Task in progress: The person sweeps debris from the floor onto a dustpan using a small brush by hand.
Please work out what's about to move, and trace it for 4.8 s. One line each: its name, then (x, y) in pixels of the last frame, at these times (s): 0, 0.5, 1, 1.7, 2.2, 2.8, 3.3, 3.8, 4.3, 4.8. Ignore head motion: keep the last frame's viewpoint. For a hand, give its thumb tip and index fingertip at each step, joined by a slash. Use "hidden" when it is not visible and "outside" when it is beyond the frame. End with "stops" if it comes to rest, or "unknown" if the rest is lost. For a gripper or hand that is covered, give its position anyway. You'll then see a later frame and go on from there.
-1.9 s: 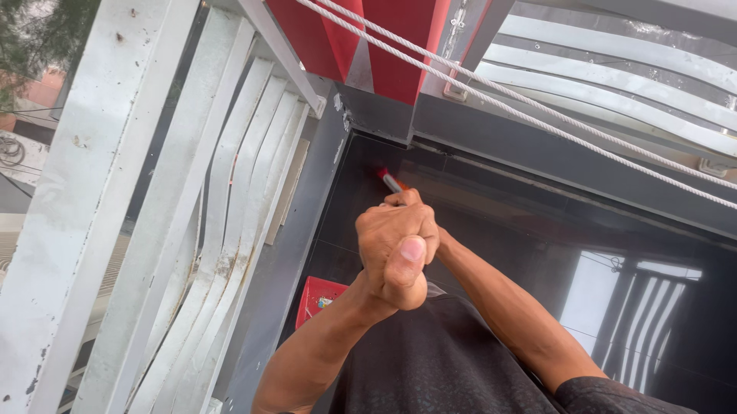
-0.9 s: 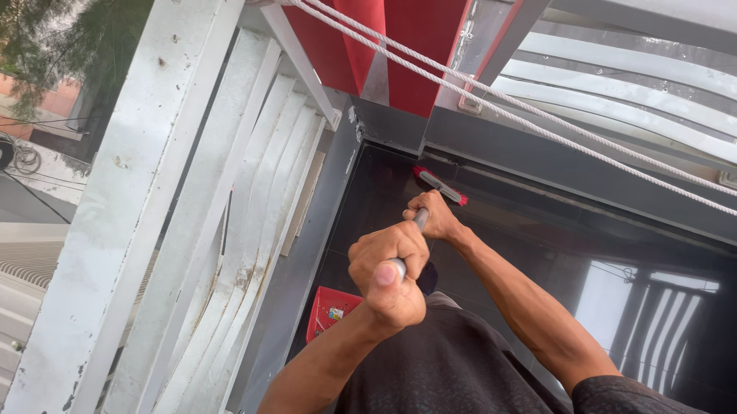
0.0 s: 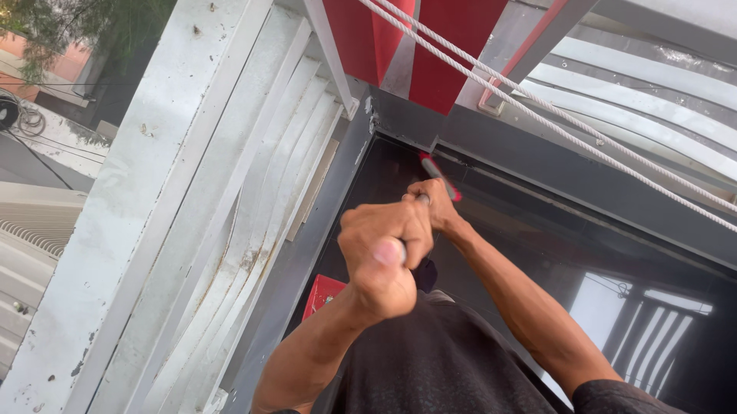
red broom with gray handle: (423, 199) (390, 215) (371, 216) (345, 228) (335, 226) (360, 190) (357, 237) (374, 254) (402, 143) (386, 122)
left hand: (388, 241)/(398, 258) (349, 256)/(365, 272) (345, 275)/(356, 282) (273, 313)/(307, 314) (259, 302)/(296, 302) (318, 196)/(338, 215) (334, 246)/(327, 258) (373, 245)/(343, 264) (377, 146)/(389, 183) (391, 131)/(399, 174)
right hand: (406, 201)/(422, 206) (383, 214)/(401, 217) (366, 208)/(378, 213) (353, 221)/(367, 222) (344, 220)/(356, 219) (358, 187)/(368, 194) (424, 247)/(388, 252) (359, 216)/(357, 243) (422, 130)/(420, 164) (367, 167)/(391, 167)

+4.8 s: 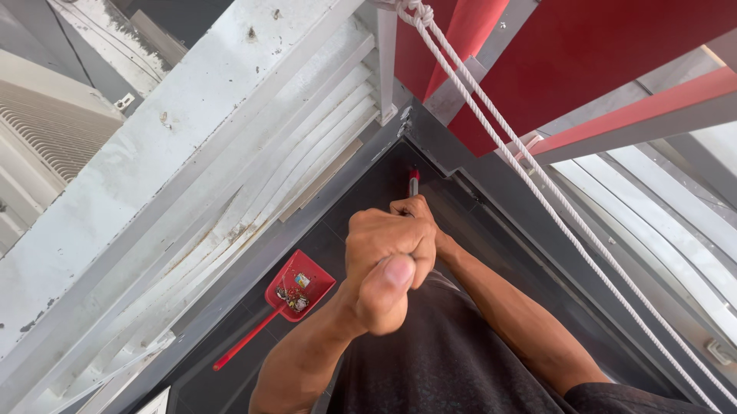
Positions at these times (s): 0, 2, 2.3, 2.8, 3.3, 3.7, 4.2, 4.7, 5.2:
red broom with gray handle: (413, 191) (356, 253) (309, 265) (350, 242) (306, 303) (306, 315) (278, 382) outside outside
left hand: (408, 261)/(402, 278) (314, 293)/(359, 268) (321, 368)/(350, 316) (274, 361)/(330, 310) outside/(317, 386) outside/(283, 409) outside outside outside
right hand: (380, 207)/(403, 215) (389, 222)/(366, 247) (317, 259)/(322, 255) (357, 226)/(371, 225) (323, 288)/(328, 278) (327, 289)/(338, 282) (304, 337)/(316, 327) (301, 386)/(311, 374) (298, 394)/(303, 378)

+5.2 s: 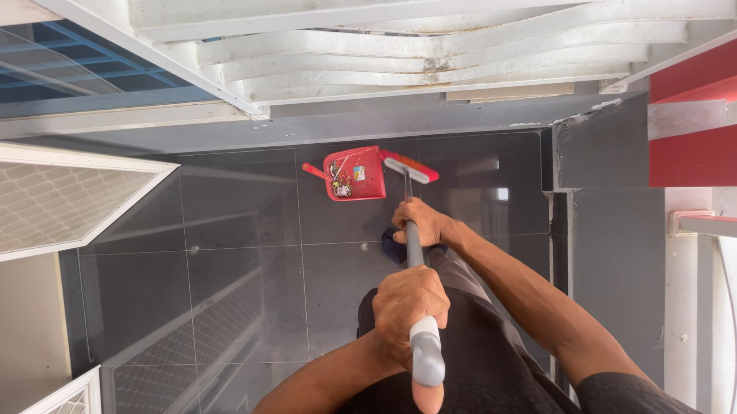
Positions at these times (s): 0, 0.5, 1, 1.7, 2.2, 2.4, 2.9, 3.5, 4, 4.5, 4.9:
red broom with gray handle: (413, 241) (463, 184) (487, 172) (438, 180) (390, 192) (399, 182) (415, 198) (408, 156) (387, 165) (367, 169) (374, 170)
left hand: (441, 365)/(435, 318) (451, 141)/(464, 209) (497, 113)/(466, 184) (438, 131)/(446, 182) (365, 215)/(404, 236) (354, 193)/(396, 227) (395, 166)/(416, 202) (358, 116)/(359, 128) (319, 174)/(297, 168) (316, 166)/(303, 161) (308, 161)/(306, 159)
right hand: (400, 235)/(413, 226) (440, 182)/(461, 196) (417, 177)/(432, 190) (418, 174)/(431, 177) (379, 213)/(393, 208) (377, 203)/(390, 202) (400, 206)/(416, 202) (396, 170)/(406, 177) (380, 174)/(398, 179) (363, 176)/(371, 178) (354, 162)/(375, 173)

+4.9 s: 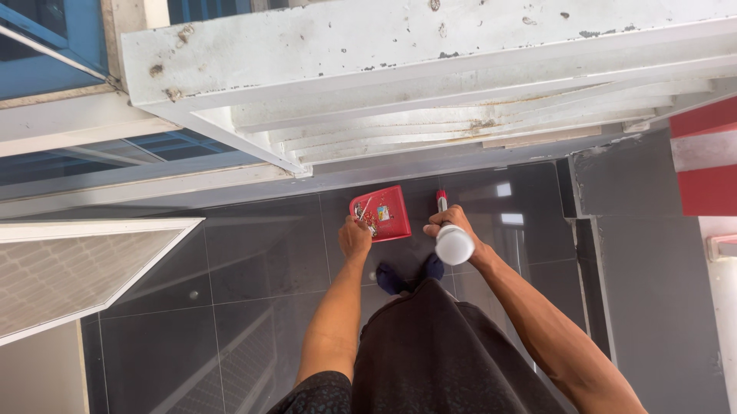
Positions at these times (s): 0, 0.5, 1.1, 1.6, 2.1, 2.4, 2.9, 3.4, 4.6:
red broom with gray handle: (448, 232) (463, 229) (452, 223) (431, 241) (423, 243) (413, 254) (407, 264) (382, 287) (335, 314)
red dustpan: (379, 215) (375, 216) (332, 236) (330, 243) stops
left hand: (358, 218)/(354, 216) (344, 228)/(339, 225) (306, 257)/(298, 253) (292, 244)/(276, 253) (352, 306)/(405, 288) (408, 361)/(419, 327) (360, 378)/(385, 344) outside/(386, 389) outside
right hand: (427, 226)/(449, 236) (436, 227)/(457, 236) (426, 229)/(448, 235) (421, 239)/(437, 246) (419, 241)/(431, 242) (403, 251)/(419, 250) (401, 252)/(416, 249) (370, 268)/(385, 271) (344, 290)/(351, 287)

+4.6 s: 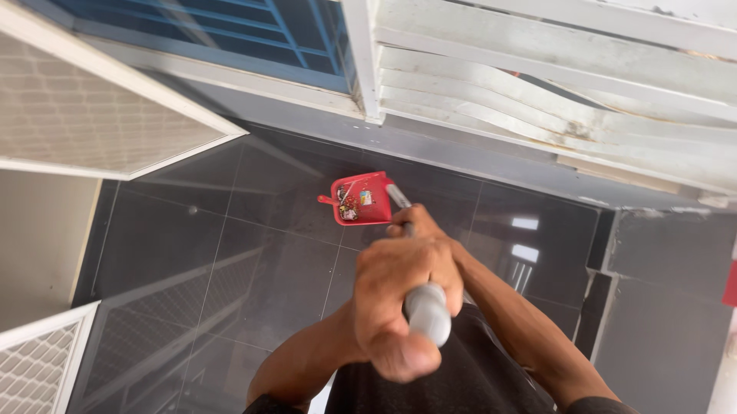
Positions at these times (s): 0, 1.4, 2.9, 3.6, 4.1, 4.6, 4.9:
red broom with gray handle: (409, 231) (412, 213) (292, 203) (262, 201) (256, 196) (213, 219) (207, 196)
red dustpan: (360, 199) (343, 197) (294, 205) stops
left hand: (420, 337)/(438, 299) (279, 199)/(274, 198) (127, 170)/(245, 196) (188, 206)/(181, 241) (126, 236)/(142, 252) (73, 254)/(111, 259) (85, 224)/(118, 254)
right hand: (391, 229)/(398, 229) (385, 200)/(398, 213) (331, 202)/(339, 197) (291, 219)/(307, 224) (290, 193)/(302, 192) (261, 229)/(280, 236) (231, 200)/(253, 216)

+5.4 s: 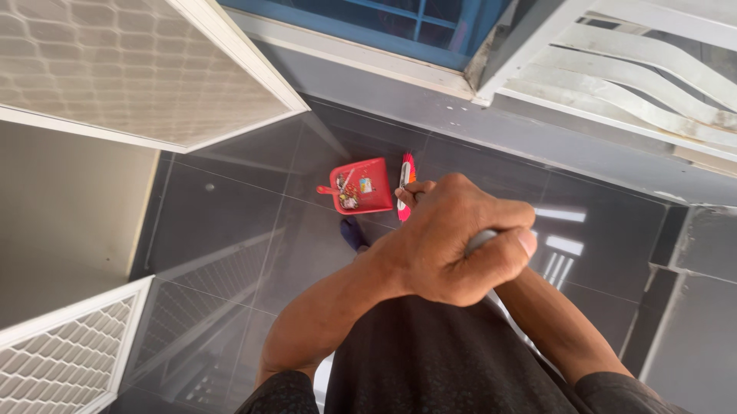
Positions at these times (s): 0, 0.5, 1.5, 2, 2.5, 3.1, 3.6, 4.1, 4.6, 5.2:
red broom with gray handle: (432, 205) (344, 213) (248, 115) (332, 141) (269, 153) (308, 103) (244, 158) (228, 122) (245, 197) (211, 189)
left hand: (521, 238)/(484, 255) (308, 257)/(313, 246) (295, 115)/(296, 108) (359, 149)/(349, 139) (290, 162)/(281, 157) (332, 114)/(319, 109) (272, 171)/(261, 170) (269, 130)/(260, 132) (276, 206)/(264, 207) (251, 190)/(240, 192)
right hand: (471, 206)/(439, 208) (365, 178)/(370, 175) (245, 137)/(251, 53) (324, 124)/(356, 152) (270, 101)/(292, 126) (311, 29)/(331, 68) (236, 84)/(269, 106) (157, 72)/(202, 96) (193, 151)/(227, 153) (142, 162)/(166, 167)

